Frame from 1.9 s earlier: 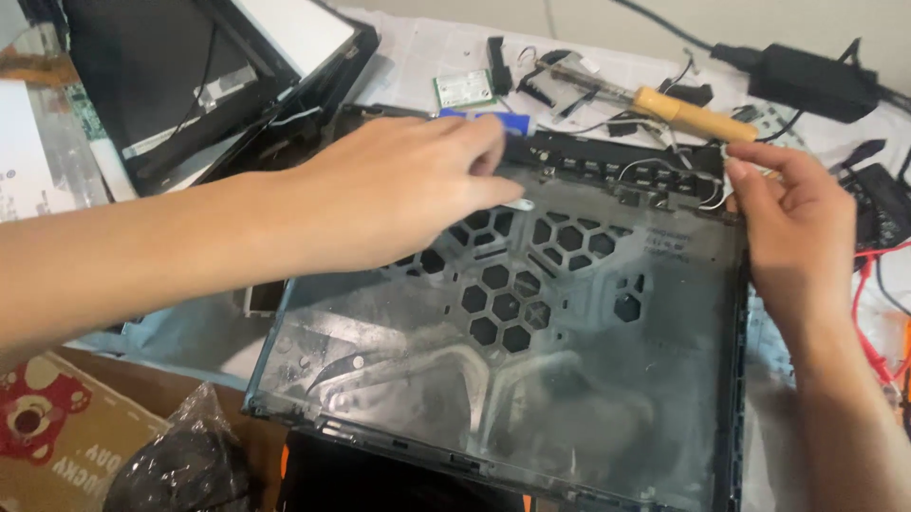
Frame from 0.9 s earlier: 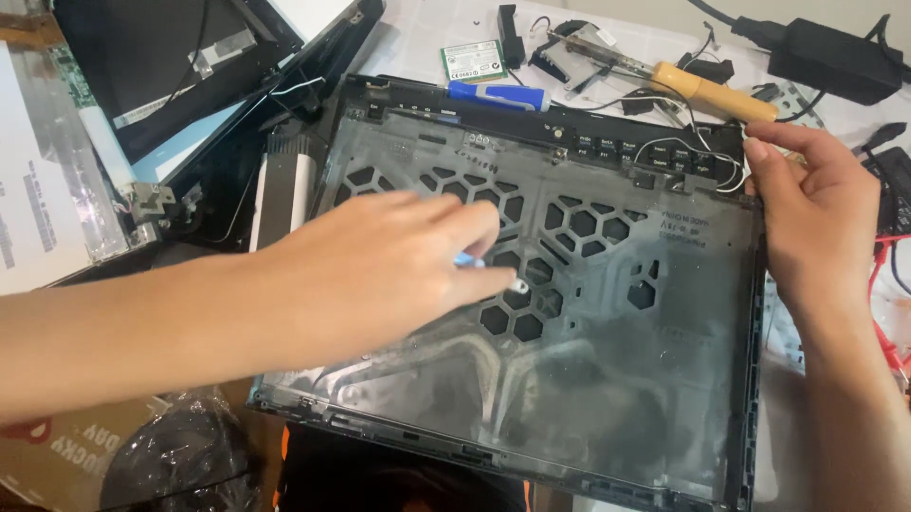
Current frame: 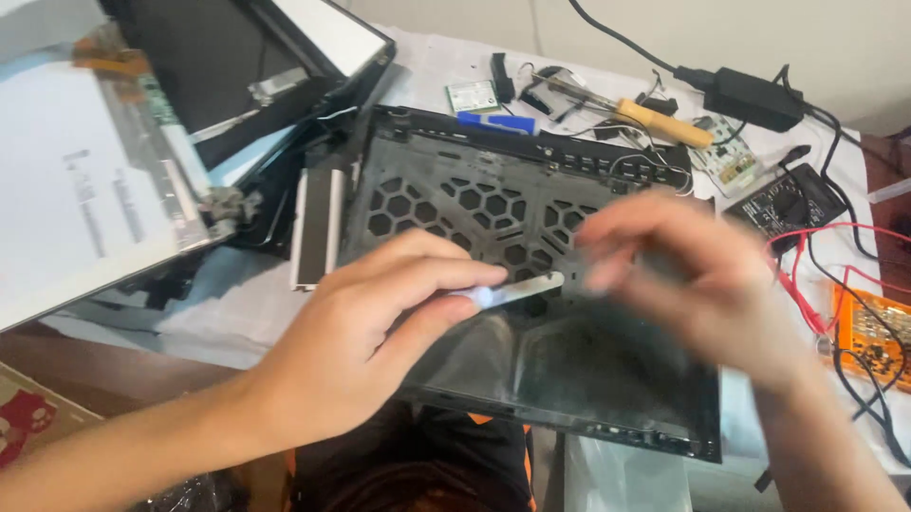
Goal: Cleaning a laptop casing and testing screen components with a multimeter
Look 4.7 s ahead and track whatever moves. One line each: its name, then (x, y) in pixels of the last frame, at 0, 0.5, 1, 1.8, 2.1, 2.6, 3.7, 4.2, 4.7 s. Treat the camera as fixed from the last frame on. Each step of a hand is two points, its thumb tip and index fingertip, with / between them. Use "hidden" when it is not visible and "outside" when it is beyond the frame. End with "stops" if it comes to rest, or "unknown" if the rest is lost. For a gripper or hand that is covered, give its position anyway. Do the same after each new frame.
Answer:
small cleaning brush with light blue handle: (495, 296) (462, 334) (458, 321) (457, 319) (476, 340) (628, 282) (605, 278) (573, 294) (546, 252)
left hand: (465, 304)/(500, 272) (433, 329)/(459, 303) (417, 319)/(441, 285) (427, 329)/(439, 291) (455, 366)/(445, 344) (320, 267)/(327, 236) (296, 265)/(300, 234) stops
right hand: (599, 272)/(596, 236) (506, 326)/(498, 289) (512, 333)/(518, 282) (513, 347)/(532, 272) (460, 397)/(465, 329) (622, 306)/(613, 274) (627, 290)/(598, 275) (609, 299)/(579, 286) (572, 273)/(544, 250)

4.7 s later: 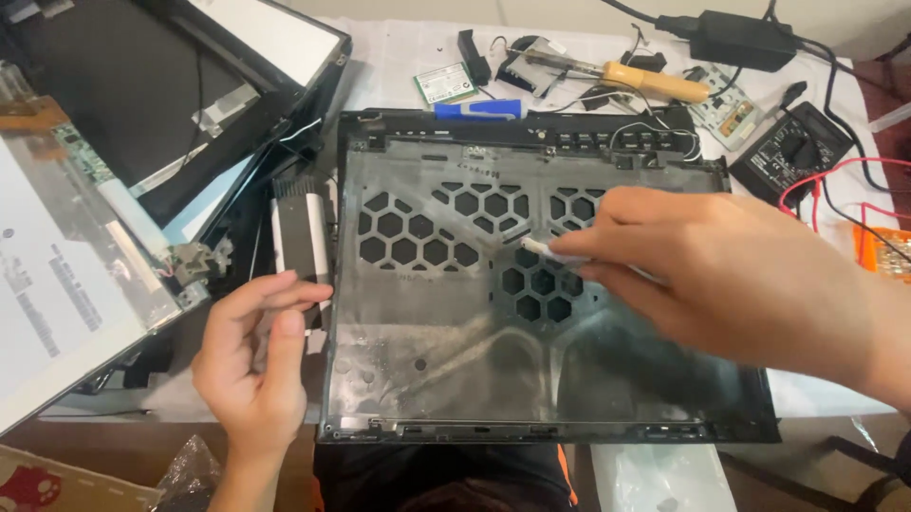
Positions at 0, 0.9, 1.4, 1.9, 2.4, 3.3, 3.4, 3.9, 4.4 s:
small cleaning brush with light blue handle: (567, 256) (559, 287) (576, 328) (582, 320) (859, 124) (732, 175) (728, 172) (723, 160) (726, 150)
left hand: (288, 313)/(286, 280) (294, 311)/(290, 280) (293, 312)/(289, 283) (298, 309)/(310, 295) (294, 306)/(316, 300) stops
right hand: (600, 277)/(563, 253) (595, 307)/(544, 282) (630, 344)/(572, 319) (624, 326)/(570, 295) (840, 146)/(875, 113) (741, 190)/(736, 188) (742, 193)/(730, 189) (741, 182)/(729, 173) (737, 176)/(726, 159)

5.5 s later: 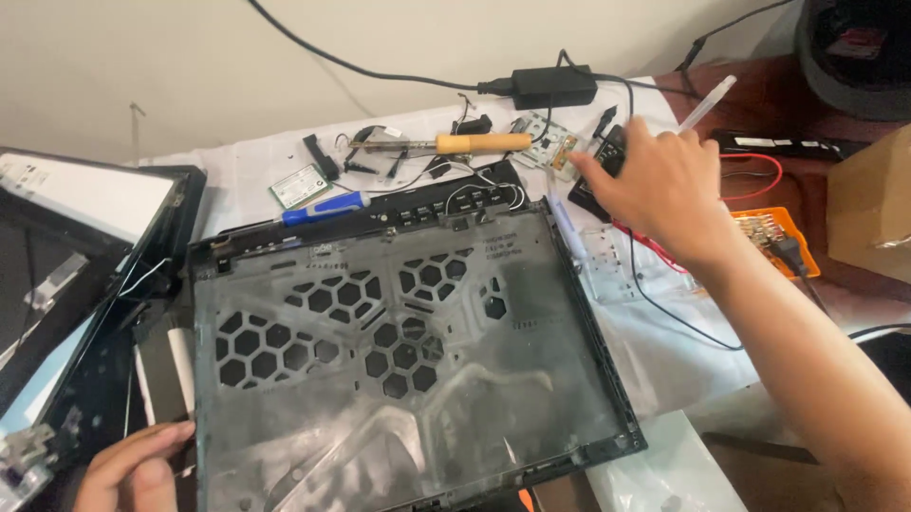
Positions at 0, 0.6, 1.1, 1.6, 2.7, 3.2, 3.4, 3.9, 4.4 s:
black digital multimeter: (604, 171) (604, 163) hidden hidden (378, 422) stops
red multimeter probe: (658, 252) (658, 252) hidden hidden (533, 431) (561, 396) (566, 387) (566, 402) (547, 405)
black multimeter probe: hidden hidden hidden hidden hidden outside (112, 259) (271, 294) (300, 304)
left hand: (151, 460)/(171, 435) (149, 458)/(170, 439) (146, 462)/(167, 443) (93, 501)/(128, 470) (73, 409)/(139, 384) outside (123, 256)/(129, 235) (263, 297)/(289, 284) (281, 296)/(312, 287)
right hand: (573, 155)/(635, 153) (583, 155)/(631, 129) unknown

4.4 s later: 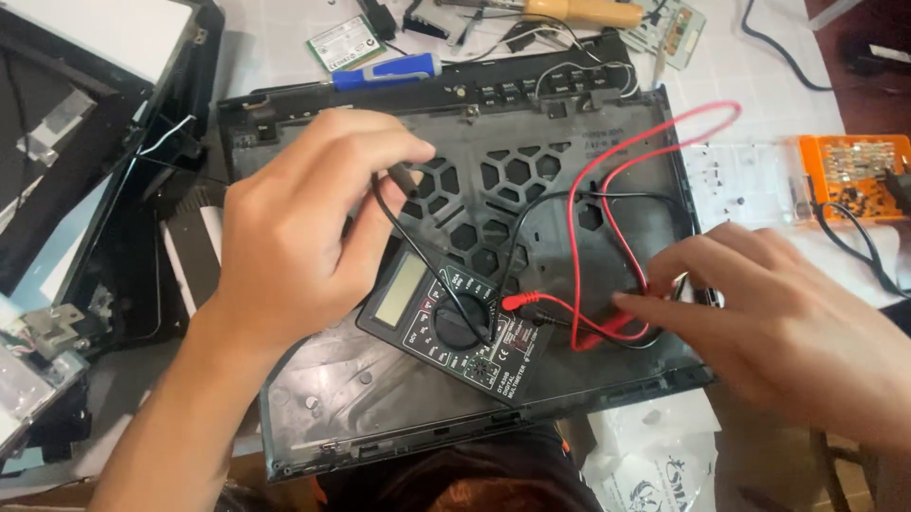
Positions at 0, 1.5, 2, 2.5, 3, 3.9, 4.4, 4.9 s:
red multimeter probe: (615, 326) hidden (612, 52) (601, 71) (600, 82) (581, 80) (567, 93) (572, 98)
black multimeter probe: (403, 178) outside (244, 89) (304, 117) (315, 123) (299, 114) (286, 107) (245, 89)
left hand: (376, 165)/(422, 156) outside (275, 73)/(287, 59) (342, 108)/(334, 82) (343, 107)/(339, 85) (340, 95)/(337, 85) (325, 85)/(321, 75) (264, 58)/(280, 58)

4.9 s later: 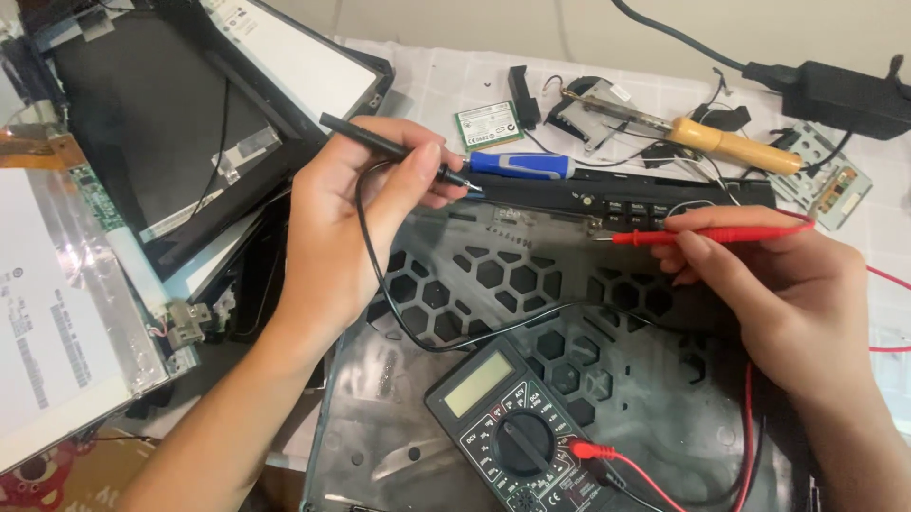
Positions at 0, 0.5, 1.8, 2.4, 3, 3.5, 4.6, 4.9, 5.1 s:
red multimeter probe: (700, 235) (710, 232) (717, 228) (723, 178) (742, 193) (740, 198) (740, 204) (751, 207) (772, 201)
black multimeter probe: (396, 151) (367, 135) (369, 140) (358, 244) stops
white-backed LCD panel with ribbon cable: (64, 292) (64, 292) (64, 292) (64, 292) outside outside outside outside (1, 254)
left hand: (432, 155)/(443, 153) (405, 136)/(408, 118) (393, 152)/(401, 134) outside outside outside outside outside outside
right hand: (690, 242)/(675, 225) (701, 233)/(683, 218) (751, 230)/(736, 216) (758, 173)/(745, 160) (756, 193)/(746, 183) (744, 199)/(729, 189) (738, 207)/(724, 196) (747, 209)/(731, 196) (780, 190)/(757, 188)

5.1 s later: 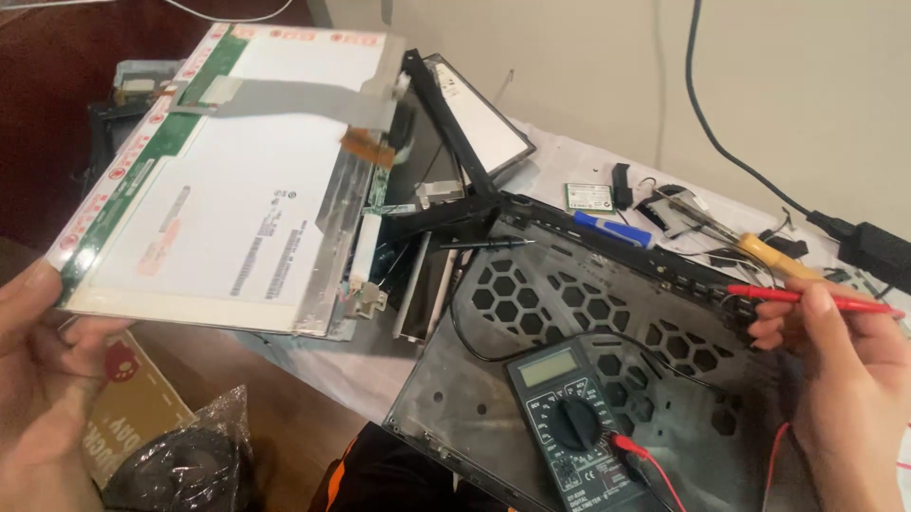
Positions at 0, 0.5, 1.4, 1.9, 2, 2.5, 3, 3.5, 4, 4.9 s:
red multimeter probe: (809, 299) outside outside outside outside outside outside outside (888, 310) (862, 324)
black multimeter probe: (487, 243) (487, 243) (487, 243) (487, 243) (487, 243) (487, 243) (487, 243) (487, 243) (502, 245) (549, 246)
white-backed LCD panel with ribbon cable: (235, 182) (396, 114) (648, 174) (598, 197) (616, 204) (497, 230) (709, 250) (724, 272) (689, 273) (695, 273)
left hand: (58, 274)/(78, 262) (242, 100)/(264, 50) (451, 46)/(459, 54) (449, 53)/(479, 69) (445, 64)/(472, 72) (315, 112)/(350, 102) (608, 91)/(606, 107) (660, 122)/(649, 141) (480, 289)/(496, 261) (523, 264)/(532, 252)
right hand: (816, 290)/(798, 288) outside outside outside outside outside outside outside (909, 288)/(885, 297) (894, 289)/(866, 326)

